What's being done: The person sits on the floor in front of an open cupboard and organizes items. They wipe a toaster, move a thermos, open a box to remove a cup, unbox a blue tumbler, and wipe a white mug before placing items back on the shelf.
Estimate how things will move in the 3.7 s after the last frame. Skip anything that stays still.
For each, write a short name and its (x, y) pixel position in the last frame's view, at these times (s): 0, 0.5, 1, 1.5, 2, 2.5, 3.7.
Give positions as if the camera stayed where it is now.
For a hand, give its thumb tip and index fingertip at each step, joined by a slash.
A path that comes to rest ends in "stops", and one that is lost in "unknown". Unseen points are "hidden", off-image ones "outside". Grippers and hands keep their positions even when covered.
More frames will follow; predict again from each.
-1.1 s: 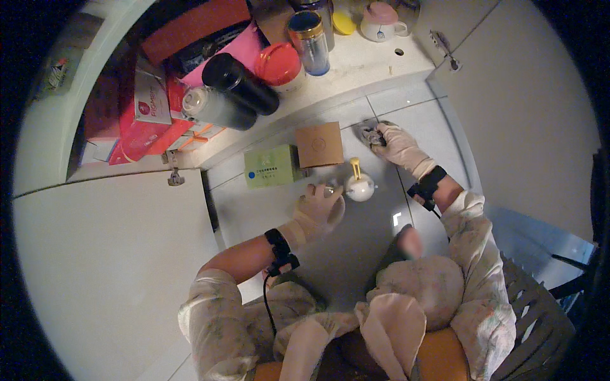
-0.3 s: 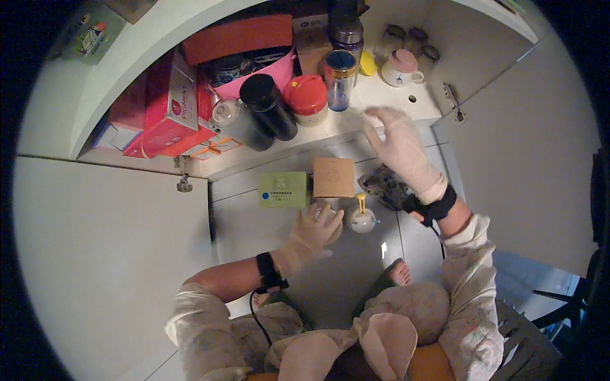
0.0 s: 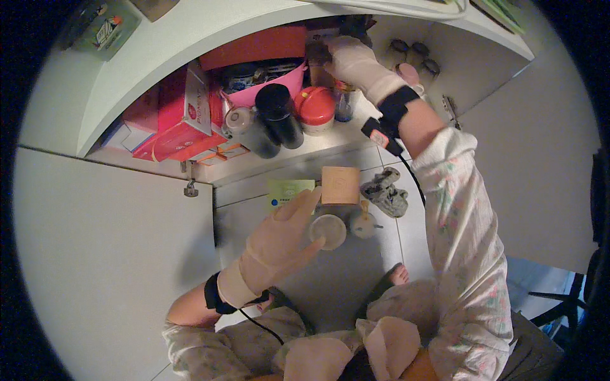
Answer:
long brown cardboard box with black print: (318, 65) (321, 61) (320, 65) (320, 61) (318, 47) (329, 39) (344, 160)
left hand: (320, 244)/(317, 195) (302, 244)/(299, 198) (307, 251)/(303, 205) (306, 252)/(303, 206) (311, 254)/(309, 207) (318, 260)/(319, 213) (307, 209)/(259, 144)
right hand: (327, 64)/(328, 49) (330, 78)/(330, 59) (333, 76)/(327, 55) (319, 74)/(315, 45) (317, 57)/(312, 30) (335, 51)/(326, 12) (401, 184)/(411, 131)

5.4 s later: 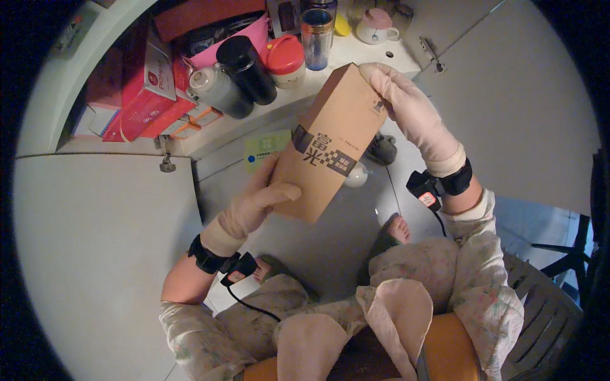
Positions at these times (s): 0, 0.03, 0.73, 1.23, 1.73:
long brown cardboard box with black print: (329, 143) (330, 142) (321, 151) (323, 152) (303, 203)
left hand: (294, 190)/(296, 153) (296, 189)/(297, 154) (258, 194)/(292, 170) (317, 230)/(286, 108) (298, 253)/(306, 150)
right hand: (366, 70)/(352, 73) (366, 71)/(352, 74) (363, 159)/(339, 68) (331, 205)/(339, 98) (354, 249)/(321, 168)

